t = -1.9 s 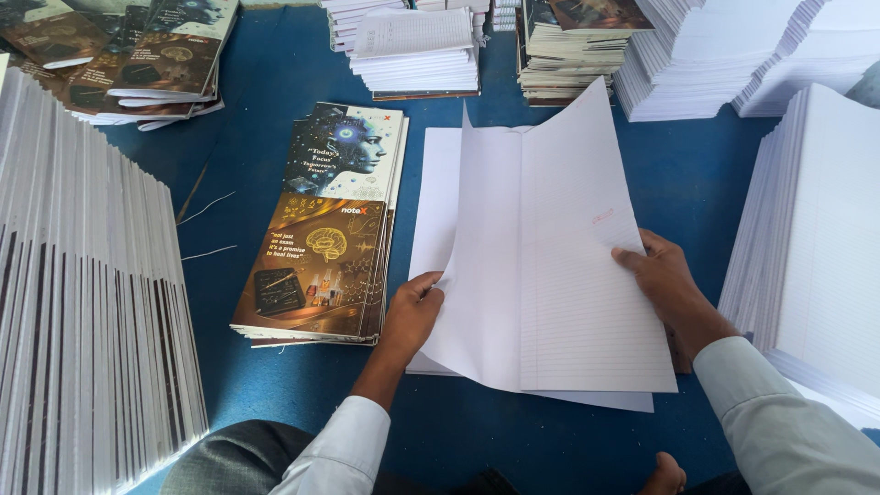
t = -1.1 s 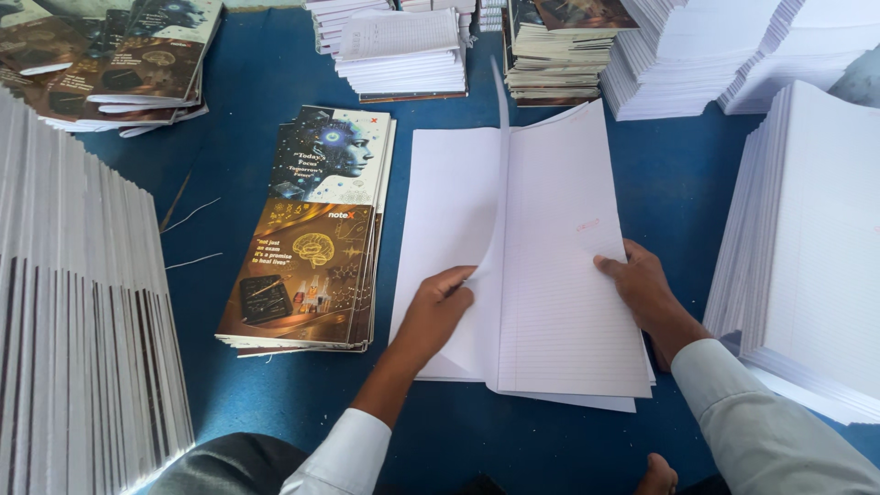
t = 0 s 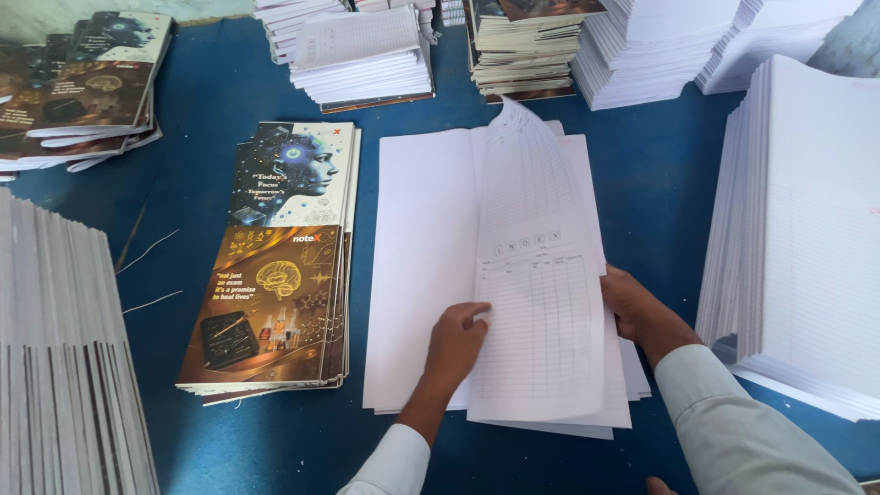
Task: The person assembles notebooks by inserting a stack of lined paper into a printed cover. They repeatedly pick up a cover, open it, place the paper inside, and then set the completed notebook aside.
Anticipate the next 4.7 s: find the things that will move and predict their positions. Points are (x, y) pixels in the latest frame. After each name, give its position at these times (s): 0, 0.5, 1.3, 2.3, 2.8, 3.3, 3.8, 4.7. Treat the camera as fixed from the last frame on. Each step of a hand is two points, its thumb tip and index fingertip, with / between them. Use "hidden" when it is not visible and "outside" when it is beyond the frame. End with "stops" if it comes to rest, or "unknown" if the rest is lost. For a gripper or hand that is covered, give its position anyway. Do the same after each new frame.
lined paper stack with index page: (545, 272) (519, 280) (480, 278) (477, 269) stops
left hand: (484, 320)/(485, 305) (441, 285)/(450, 281) (408, 265)/(420, 269) (418, 265)/(429, 264) (416, 265)/(428, 265) (415, 263)/(426, 265) (415, 263)/(427, 266) (421, 274)/(433, 268)
right hand: (577, 273)/(574, 274) (552, 284)/(548, 275) (510, 295)/(510, 281) (530, 289)/(517, 277) (528, 283)/(514, 279) (526, 285)/(511, 279) (526, 284)/(508, 281) (496, 295)/(496, 266)

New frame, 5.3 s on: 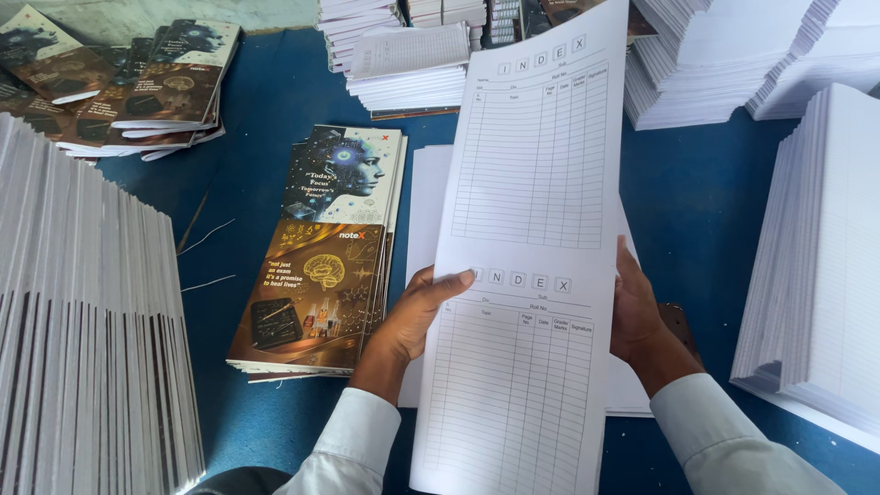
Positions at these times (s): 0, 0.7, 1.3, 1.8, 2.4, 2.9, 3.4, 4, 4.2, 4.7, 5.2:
lined paper stack with index page: (525, 272) (517, 294) (502, 309) (516, 298) (522, 305) stops
brown wooden bar: (679, 341) (679, 341) (679, 341) (679, 341) (679, 341) (679, 341) (679, 341) (679, 341) (679, 340) (678, 339) (657, 321)
left hand: (474, 276)/(482, 278) (477, 284)/(480, 283) (461, 294)/(460, 300) (463, 323)/(472, 329) (475, 340)/(477, 336) (461, 335)/(455, 349) (476, 353)/(457, 334) (508, 382)/(501, 343) stops
right hand: (618, 236)/(564, 231) (550, 282)/(554, 275) (537, 324)/(543, 333) (550, 306)/(551, 311) (551, 319)/(553, 324) (548, 320)/(555, 318) (549, 323)/(555, 322) (590, 313)/(601, 315) (647, 318)/(669, 306) (654, 321)/(678, 314) (632, 300)/(639, 275)

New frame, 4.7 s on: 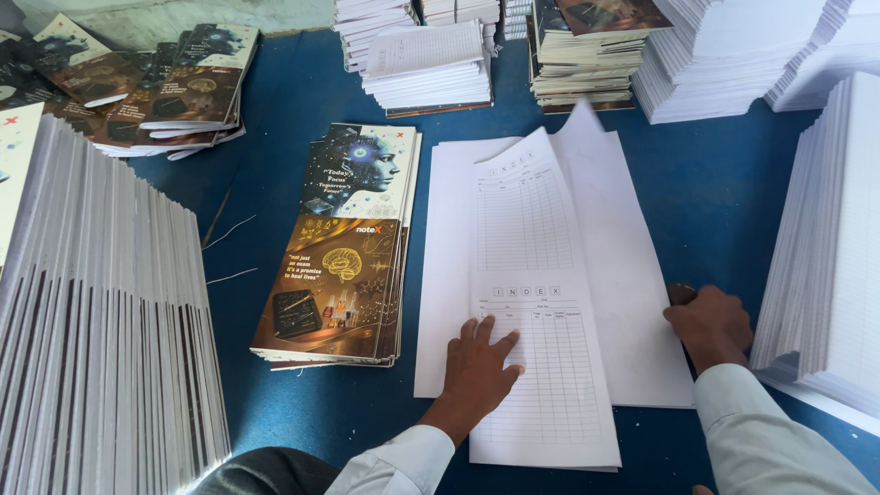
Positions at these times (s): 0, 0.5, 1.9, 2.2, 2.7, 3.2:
brown wooden bar: (692, 327) (670, 309) stops
left hand: (520, 371)/(513, 335) (520, 371)/(513, 334) (467, 307)/(463, 302) (480, 311)/(483, 313) (471, 320)/(469, 328) (382, 328)/(348, 313)
right hand: (669, 311)/(693, 305) (645, 290)/(652, 266) (559, 309)/(565, 302) (557, 303)/(563, 298) (557, 305)/(559, 294) (548, 307)/(551, 291)

